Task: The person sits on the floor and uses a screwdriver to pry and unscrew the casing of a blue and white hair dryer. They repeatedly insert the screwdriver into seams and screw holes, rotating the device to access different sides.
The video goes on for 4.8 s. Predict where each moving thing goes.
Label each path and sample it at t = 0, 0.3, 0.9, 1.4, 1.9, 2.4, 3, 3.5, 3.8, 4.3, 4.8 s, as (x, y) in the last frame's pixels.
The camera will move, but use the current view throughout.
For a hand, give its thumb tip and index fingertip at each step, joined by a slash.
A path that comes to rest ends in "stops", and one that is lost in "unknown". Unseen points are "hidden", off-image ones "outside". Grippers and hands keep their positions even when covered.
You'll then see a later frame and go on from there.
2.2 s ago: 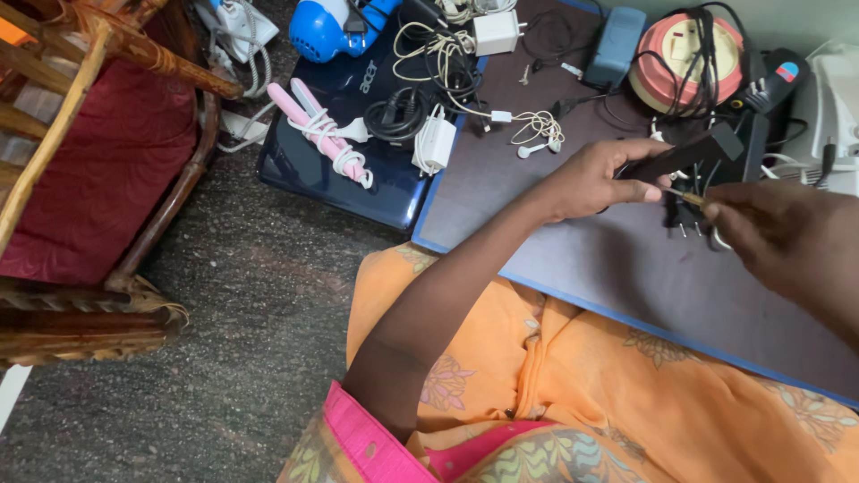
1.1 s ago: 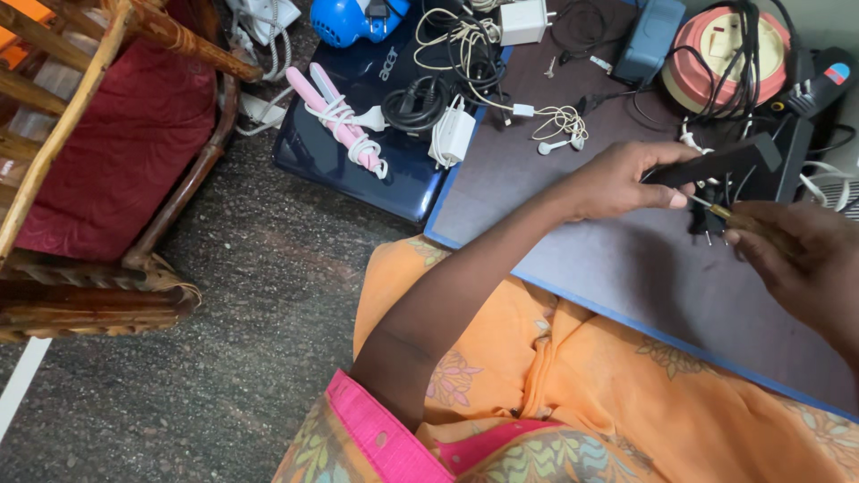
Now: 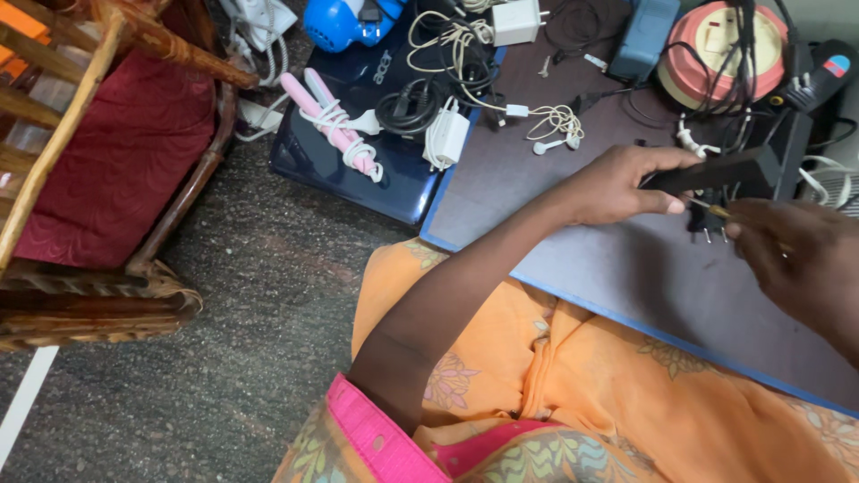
small screwdriver with amber handle: (721, 212) (713, 213) (664, 231) (645, 232) (651, 232) (651, 234) (639, 213) (652, 209) stops
black handheld trimmer: (714, 173) (693, 162) (622, 130) (725, 118) (805, 91) (819, 96) stops
coiled black power cable: (409, 107) (409, 107) (409, 107) (409, 107) (409, 107) (409, 107) (409, 107) (409, 107) (409, 107) (409, 107) (380, 83)
left hand: (675, 210)/(703, 166) (670, 200)/(694, 158) (660, 153)/(670, 106) (719, 151)/(767, 64) (856, 120)/(815, 45) outside (823, 248)/(842, 218) (624, 236)/(628, 209) (530, 202)/(527, 189) (395, 101)/(400, 90) (365, 59)/(366, 58)
right hand: (722, 218)/(725, 207) (739, 212)/(706, 236) (678, 236)/(655, 238) (657, 241)/(647, 232) (660, 239)/(652, 229) (657, 241)/(651, 232) (659, 242)/(673, 218) (660, 219)/(651, 215) (657, 211)/(649, 209) stops

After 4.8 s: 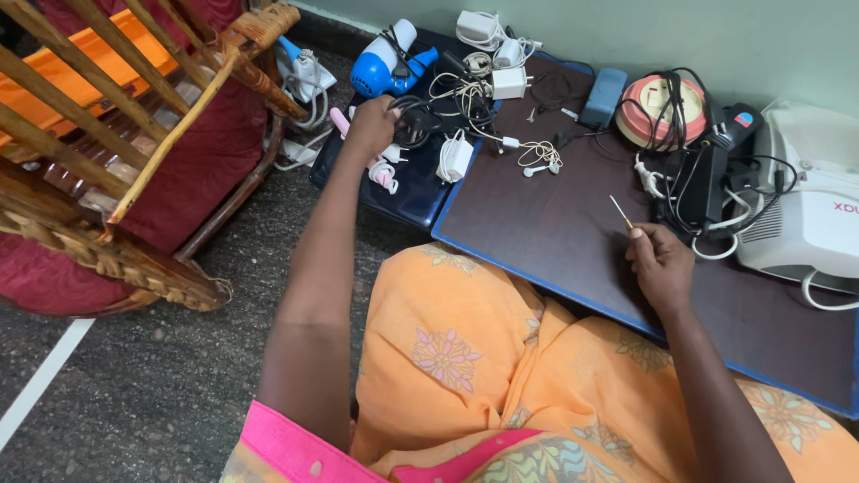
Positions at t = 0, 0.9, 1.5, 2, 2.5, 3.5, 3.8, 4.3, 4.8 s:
coiled black power cable: (411, 122) (421, 120) (429, 117) stops
pink hair straightener with white cord: (372, 158) (372, 158) (366, 144) (365, 141) (353, 140) (385, 138) (392, 136) stops
left hand: (399, 108)/(398, 108) (413, 108)/(409, 111) (384, 130)/(330, 112) (358, 139)/(369, 129) (338, 132)/(362, 122) (395, 139)/(389, 128) (403, 137)/(394, 136) (462, 186)/(440, 151) (427, 159)/(430, 154)

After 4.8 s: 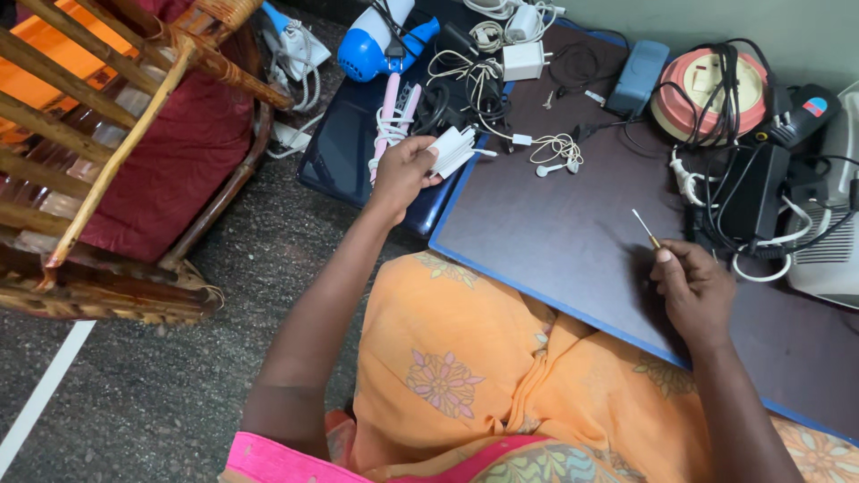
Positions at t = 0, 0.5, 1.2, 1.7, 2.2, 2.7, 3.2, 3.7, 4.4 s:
small screwdriver with amber handle: (654, 241) (656, 240) (648, 242) (644, 248) (634, 252) (646, 241) (663, 237) (685, 234) (688, 238)
white charger with coiled cable: (452, 150) (450, 174) stops
blue and white hair dryer: (377, 39) (377, 39) (377, 39) (383, 35) (377, 40) outside (604, 164) (612, 175) (645, 211)
left hand: (435, 152)/(439, 143) (432, 147)/(421, 153) (446, 145)/(440, 123) (388, 33)/(350, 11) (390, 48)/(367, 35) outside (562, 139)/(620, 165) (611, 203)/(602, 166) (619, 239)/(630, 170)
right hand: (662, 252)/(658, 247) (664, 251)/(660, 245) (657, 254)/(654, 245) (651, 257)/(649, 249) (642, 263)/(638, 254) (654, 252)/(649, 243) (668, 249)/(661, 242) (696, 244)/(678, 239) (691, 246)/(674, 244)

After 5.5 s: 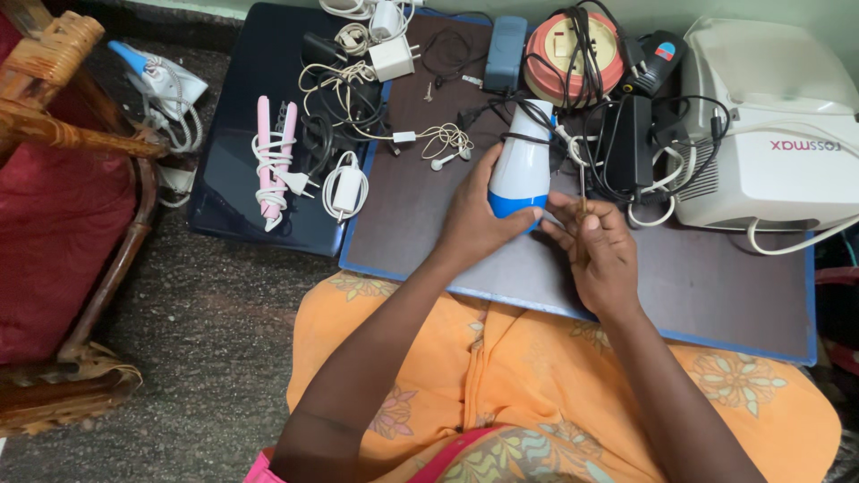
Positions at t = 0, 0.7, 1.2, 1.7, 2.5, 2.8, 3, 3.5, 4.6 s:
small screwdriver with amber handle: (584, 205) (559, 210) (597, 150) (590, 157) (817, 214) (705, 194) (530, 264) (613, 215) (526, 246)
blue and white hair dryer: (522, 168) (499, 159) (510, 180) (516, 189) (429, 115) (487, 152) (502, 173) (509, 189) (518, 194)
left hand: (535, 212)/(498, 145) (474, 167)/(480, 128) (492, 215)/(497, 149) (495, 227)/(509, 158) (434, 155)/(403, 96) (479, 193)/(461, 122) (487, 211)/(483, 140) (493, 226)/(495, 160) (499, 236)/(505, 166)
right hand: (592, 220)/(577, 210) (564, 226)/(566, 208) (591, 163)/(601, 150) (572, 170)/(571, 173) (783, 209)/(780, 217) (683, 222)/(695, 194) (548, 277)/(541, 252) (624, 248)/(620, 216) (556, 265)/(535, 247)

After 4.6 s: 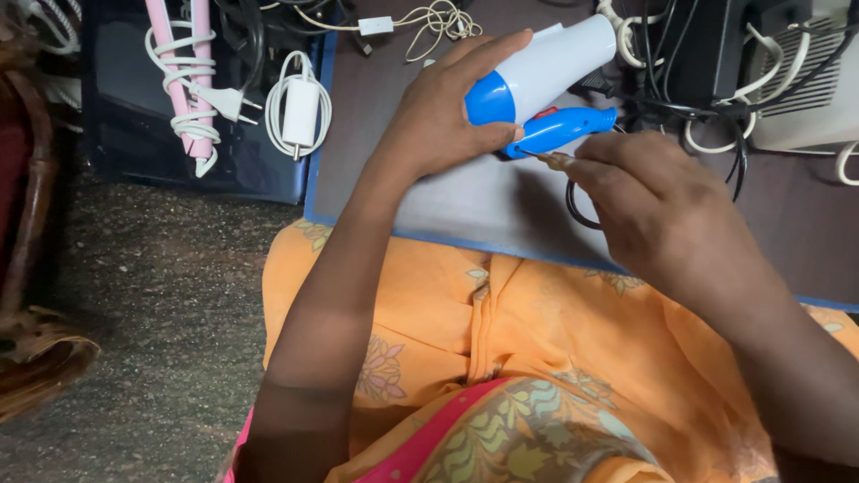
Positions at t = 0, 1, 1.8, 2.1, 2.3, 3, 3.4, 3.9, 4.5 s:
small screwdriver with amber handle: (557, 161) (532, 169) (541, 166) (548, 162) (549, 158) (583, 151) (574, 158) (553, 155) (547, 159)
right hand: (599, 187)/(572, 162) (549, 199)/(554, 171) (574, 199)/(564, 173) (555, 184)/(595, 173) (551, 180)/(612, 175) (642, 178)/(613, 157) (620, 173)/(605, 159) (603, 173)/(567, 148) (596, 192)/(559, 153)

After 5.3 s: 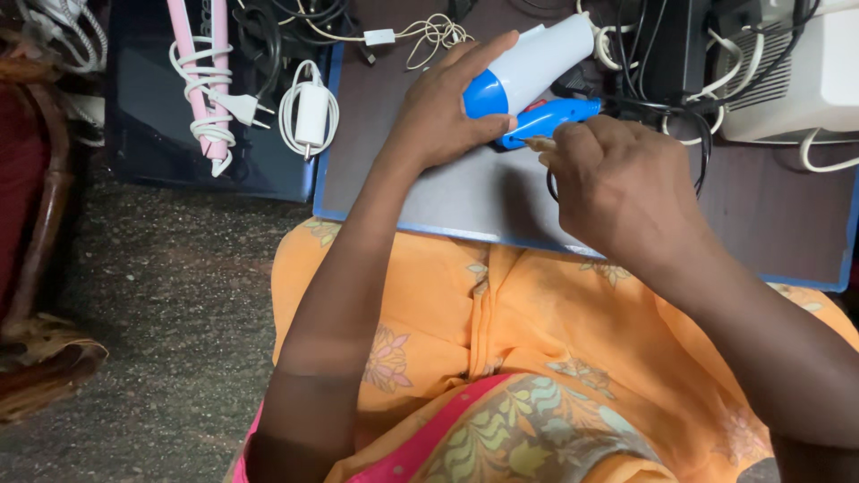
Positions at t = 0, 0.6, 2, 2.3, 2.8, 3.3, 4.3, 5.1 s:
small screwdriver with amber handle: (540, 144) (537, 146) (535, 135) (523, 141) (537, 139) (517, 136) (537, 136) (528, 142)
left hand: (506, 131)/(508, 34) (505, 129)/(508, 33) (513, 112)/(504, 22) (511, 110)/(503, 21) (512, 113)/(507, 25) stops
right hand: (554, 159)/(567, 150) (560, 163)/(554, 146) (540, 144)/(556, 135) (549, 165)/(552, 148) (542, 142)/(579, 132) (549, 149)/(541, 133) (543, 137)/(575, 138) (545, 141)/(552, 139)

